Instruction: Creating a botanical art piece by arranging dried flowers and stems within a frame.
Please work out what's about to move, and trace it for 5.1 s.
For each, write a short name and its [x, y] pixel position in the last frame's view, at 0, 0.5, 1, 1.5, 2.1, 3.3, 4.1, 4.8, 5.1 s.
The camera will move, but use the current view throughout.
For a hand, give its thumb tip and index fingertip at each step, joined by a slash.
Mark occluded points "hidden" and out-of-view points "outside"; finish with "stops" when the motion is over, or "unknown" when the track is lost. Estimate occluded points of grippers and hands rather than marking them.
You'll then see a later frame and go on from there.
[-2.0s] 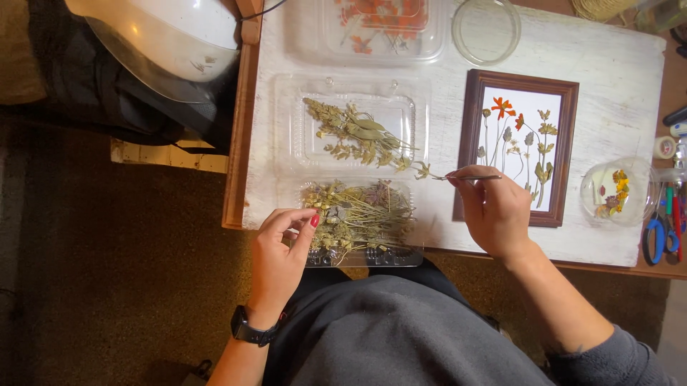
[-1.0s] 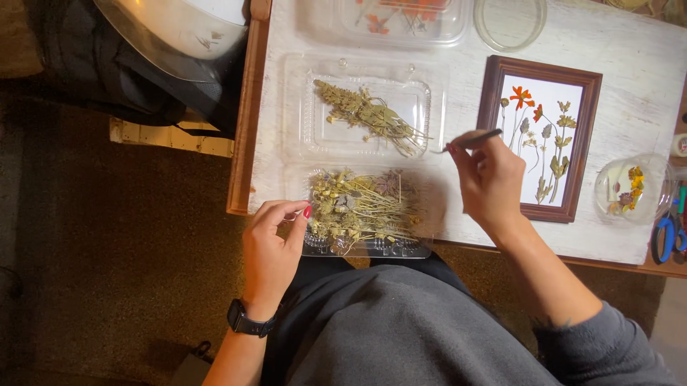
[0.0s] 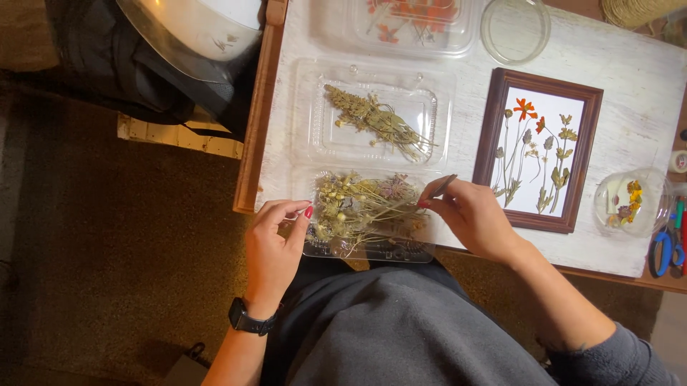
dark metal tweezers: [438, 192] [458, 186] [491, 209] [556, 231] [547, 228] [540, 221] [539, 219] [541, 219] [554, 221]
thin dried stem with small pale flowers: [381, 214] [396, 214] [431, 236] [522, 188] [520, 189] [515, 187] [514, 186] [512, 185] [517, 182]
left hand: [307, 212]/[305, 202] [348, 242]/[340, 228] [348, 231]/[345, 218] [353, 222]/[359, 206] [353, 225]/[358, 208] [359, 226]/[362, 208] stops
right hand: [431, 203]/[428, 196] [451, 199]/[450, 195] [485, 226]/[481, 226] [542, 230]/[544, 226] [535, 225]/[536, 221] [525, 219]/[526, 217] [527, 218]/[526, 215] [527, 219]/[527, 216] [539, 219]/[542, 215]

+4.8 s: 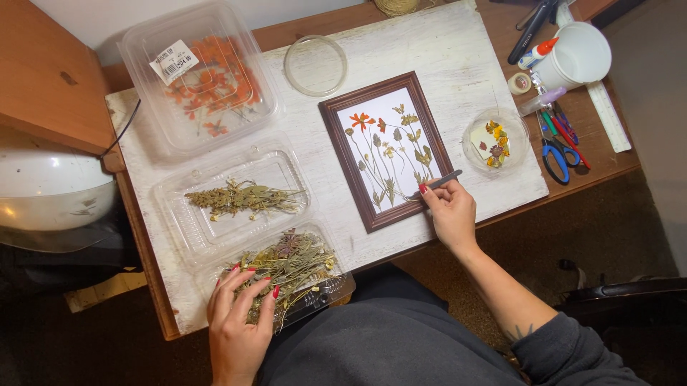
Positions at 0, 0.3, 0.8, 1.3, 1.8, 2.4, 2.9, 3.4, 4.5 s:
dark metal tweezers: [437, 183] [447, 178] [453, 160] [431, 145] [434, 154] [420, 176] [430, 169] stops
left hand: [272, 294]/[264, 280] [271, 295]/[265, 279] [294, 270]/[291, 258] [407, 244]/[409, 218] [405, 237]/[404, 212] [404, 235]/[400, 215] [398, 214]/[389, 199] [400, 200]/[401, 189] [399, 205]/[401, 197]
right hand: [425, 190]/[426, 187] [435, 184]/[436, 179] [443, 165]/[444, 163] [424, 152]/[426, 147] [425, 165]/[428, 152] [413, 188]/[416, 183] [422, 181]/[421, 171] stops

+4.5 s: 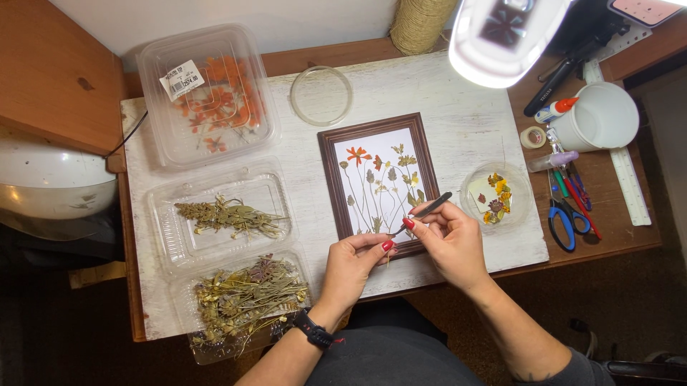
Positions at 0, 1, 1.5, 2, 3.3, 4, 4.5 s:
dark metal tweezers: [423, 212] [408, 186] [404, 182] [403, 182] [397, 183] [397, 205] [402, 192]
left hand: [385, 245]/[390, 237] [362, 256]/[366, 249] [352, 262]/[357, 254] [353, 263]/[357, 254] [355, 265]/[360, 256] [368, 236]/[373, 231] [360, 238]/[364, 233]
right hand: [412, 223]/[414, 213] [400, 197]/[402, 192] [397, 193]/[401, 189] [396, 192]/[398, 187] [390, 196]/[391, 190] [388, 217]/[389, 208] [396, 200]/[401, 194]

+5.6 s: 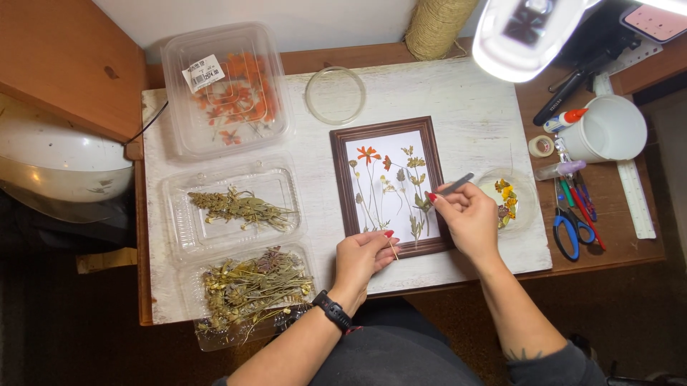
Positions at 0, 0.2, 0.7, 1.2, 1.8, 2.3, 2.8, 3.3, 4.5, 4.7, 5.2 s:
dark metal tweezers: [448, 191] [466, 195] [465, 188] [461, 187] [431, 194] [414, 201] [407, 201] [409, 197] stops
short pressed sprig with green leaves: [424, 211] [427, 215] [425, 214] [424, 214] [400, 223] [394, 226] [393, 224] stops
left hand: [385, 237]/[390, 233] [388, 230]/[395, 226] [388, 224]/[393, 221] [390, 222]/[395, 220] [369, 241]/[378, 239] [374, 268]/[375, 255] [398, 284]/[395, 247] stops
right hand: [435, 198]/[439, 191] [453, 203]/[455, 195] [453, 195]/[455, 189] [449, 195]/[450, 188] [423, 201]/[426, 198] [406, 206]/[409, 198] [401, 206]/[404, 200] [400, 202]/[406, 197] [403, 203]/[408, 197] [400, 203]/[404, 196] [398, 202]/[400, 196]

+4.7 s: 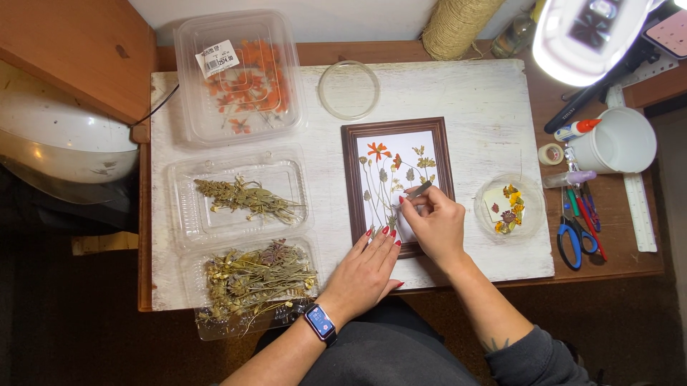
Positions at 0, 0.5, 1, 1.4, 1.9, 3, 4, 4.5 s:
dark metal tweezers: [413, 194] [411, 193] [408, 196] [442, 192] [449, 187] [435, 188] [425, 164] [444, 160]
left hand: [399, 284]/[394, 243] [398, 285]/[395, 243] [398, 283]/[394, 244] [400, 286]/[393, 243] [395, 287]/[390, 247] [362, 294]/[355, 257] [344, 296]/[334, 260] [347, 295]/[337, 259]
right hand: [405, 201]/[410, 194] [403, 200]/[406, 193] [400, 202]/[405, 195] [431, 197]/[436, 190] [440, 192]/[444, 187] [425, 195]/[431, 190] [416, 175]/[418, 170] [431, 171]/[435, 165]

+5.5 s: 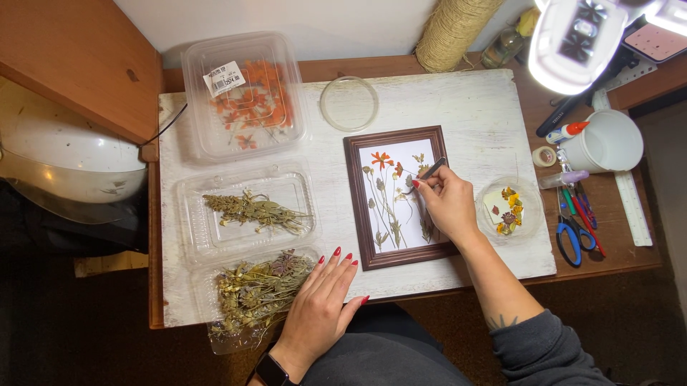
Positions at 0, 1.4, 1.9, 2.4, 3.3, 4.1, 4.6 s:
dark metal tweezers: [427, 174] [305, 255] [325, 228] [321, 192] [322, 291] [320, 196] [352, 239]
dried olive-green leafy stem: hidden [243, 282] [262, 263] [258, 208] [244, 206] stops
dried stem with seed heads: hidden hidden hidden hidden [285, 295] [282, 203] [285, 202]
left hand: [364, 300]/[353, 265] [191, 340]/[187, 330] [198, 339]/[197, 329] [209, 334]/[208, 323] [203, 326]/[200, 315] [198, 323]/[194, 313] [248, 305]/[240, 292]
right hand: [420, 185]/[423, 177] [304, 267]/[304, 249] [335, 238]/[337, 233] [320, 203]/[330, 198] [326, 296]/[319, 286] [319, 202]/[330, 194] [340, 245]/[344, 239]

